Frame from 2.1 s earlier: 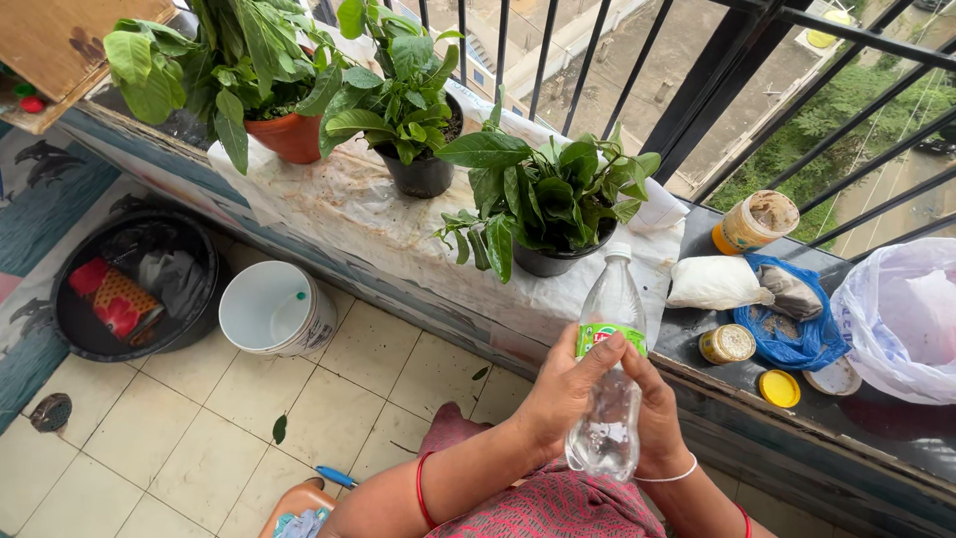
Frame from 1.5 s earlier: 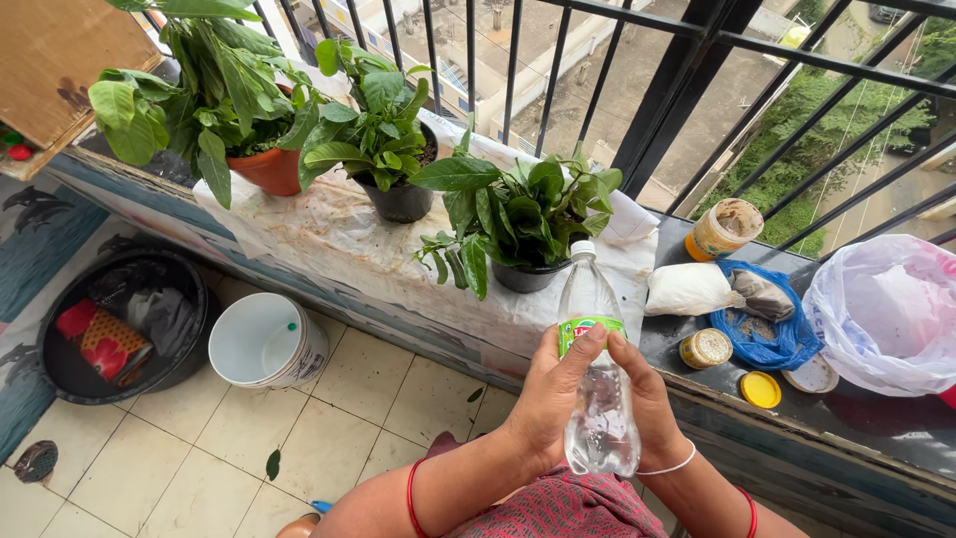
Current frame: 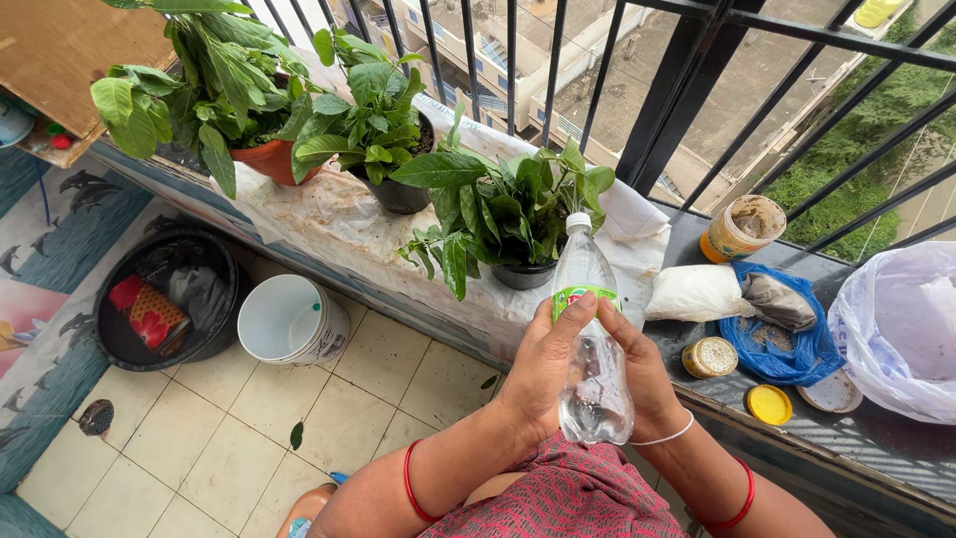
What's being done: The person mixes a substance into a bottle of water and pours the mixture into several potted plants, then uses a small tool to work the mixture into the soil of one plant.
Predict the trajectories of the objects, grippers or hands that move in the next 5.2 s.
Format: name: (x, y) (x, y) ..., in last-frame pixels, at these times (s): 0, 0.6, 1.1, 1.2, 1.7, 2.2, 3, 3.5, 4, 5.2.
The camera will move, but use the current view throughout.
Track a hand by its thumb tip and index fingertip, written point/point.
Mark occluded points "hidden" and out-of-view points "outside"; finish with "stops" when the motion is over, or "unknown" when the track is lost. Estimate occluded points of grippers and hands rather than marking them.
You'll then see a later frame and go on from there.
clear plastic bottle with green label: (589, 329) (536, 354) (508, 364) (511, 363) (548, 357) (507, 366) (508, 372) (625, 395) (793, 463) (933, 441)
left hand: (584, 298)/(588, 293) (523, 326)/(539, 322) (486, 338)/(508, 330) (490, 338)/(510, 329) (534, 333)/(546, 326) (484, 344)/(502, 336) (483, 358)/(501, 341) (610, 389)/(619, 361) (781, 479)/(778, 422) (802, 439)/(801, 400)
right hand: (607, 304)/(570, 310) (550, 330)/(523, 332) (514, 336)/(489, 340) (515, 338)/(490, 342) (560, 335)/(529, 342) (513, 345)/(485, 350) (514, 362)/(490, 363) (600, 409)/(621, 376) (759, 457)/(810, 447) (845, 430)/(918, 427)

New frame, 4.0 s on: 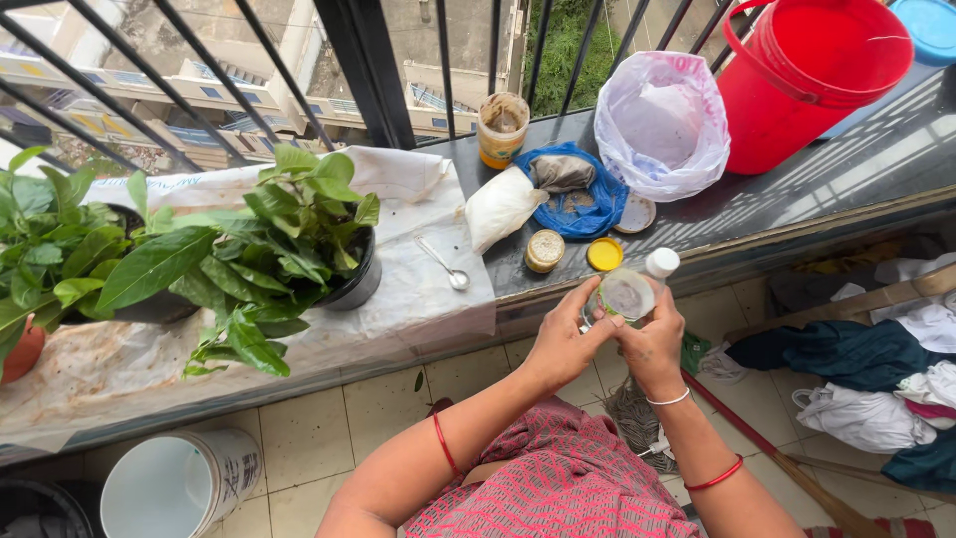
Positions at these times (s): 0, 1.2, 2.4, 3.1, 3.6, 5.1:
clear plastic bottle with green label: (626, 294) (696, 206) stops
small metal spoon: (445, 266) (445, 266) (432, 256) (427, 200) (371, 217) (388, 210)
left hand: (616, 319)/(594, 274) (618, 274)/(604, 242) (373, 311)/(349, 284) (393, 273)/(365, 249) (385, 265)/(371, 245) (319, 253)/(321, 260)
right hand: (597, 311)/(624, 277) (634, 249)/(671, 215) (446, 271)/(451, 270) (439, 200)/(437, 193) (380, 210)/(374, 206) (397, 205)/(395, 194)

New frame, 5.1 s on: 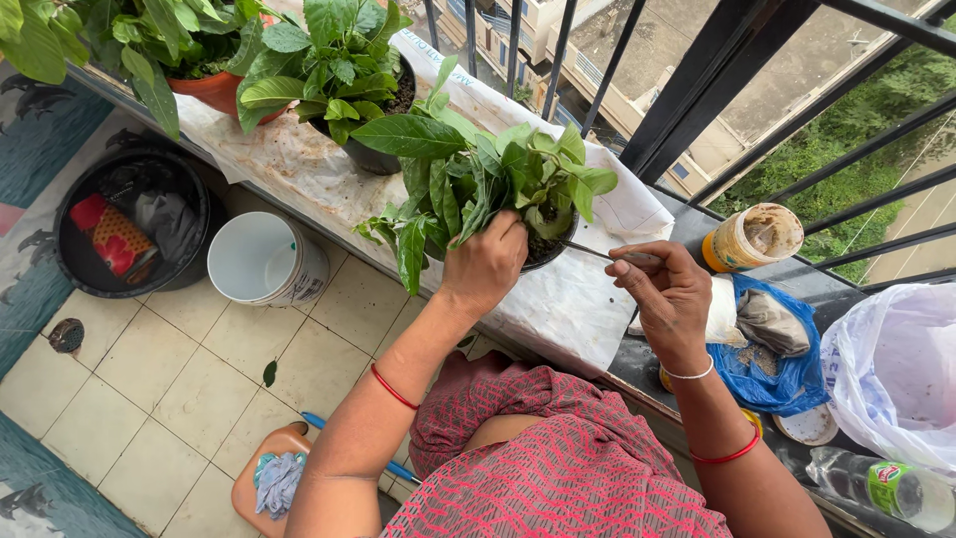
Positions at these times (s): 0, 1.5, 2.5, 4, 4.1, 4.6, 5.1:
small metal spoon: (605, 256) (617, 240) (581, 222) (592, 206) (587, 199) (578, 175) (597, 197)
left hand: (519, 239)/(516, 247) (541, 258)/(534, 208) (545, 256)/(527, 209) (540, 241)/(522, 205) (539, 240)/(521, 204) (538, 240)/(518, 208) (542, 238)/(555, 209)
right hand: (621, 265)/(627, 254) (641, 244)/(646, 238) (579, 227)/(587, 218) (599, 202)/(610, 201) (591, 191)/(602, 191) (581, 169)/(588, 167) (599, 196)/(603, 194)

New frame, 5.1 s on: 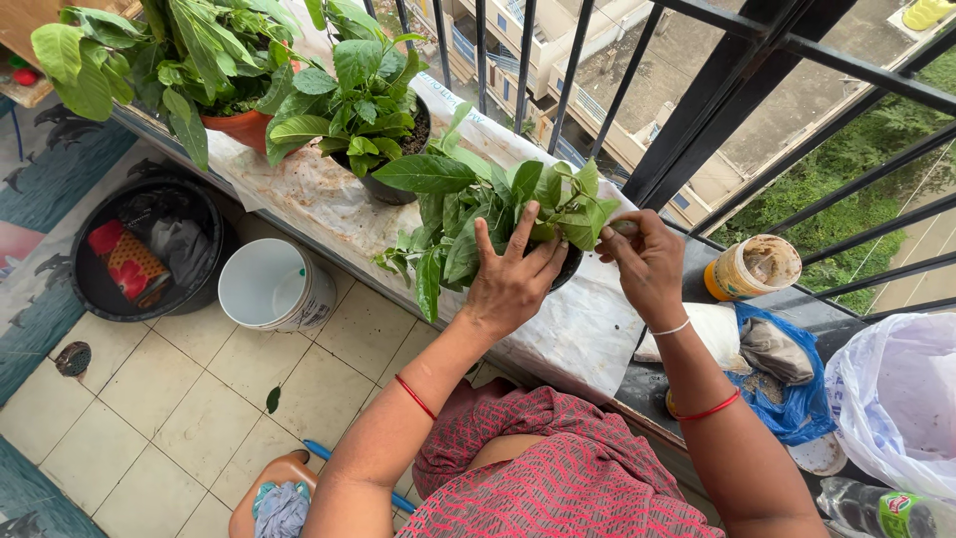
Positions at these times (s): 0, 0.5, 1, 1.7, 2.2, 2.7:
small metal spoon: (603, 229) (601, 244) (580, 205) (577, 219) (567, 191) (567, 196)
left hand: (550, 268)/(563, 241) (572, 221)/(587, 179) (536, 243)/(521, 197) (529, 236)/(513, 195) stops
right hand: (606, 228)/(610, 226) (610, 240)/(613, 239) (591, 199)/(596, 199) (577, 211)/(585, 211) (562, 182)/(570, 183) (562, 187)/(573, 190)

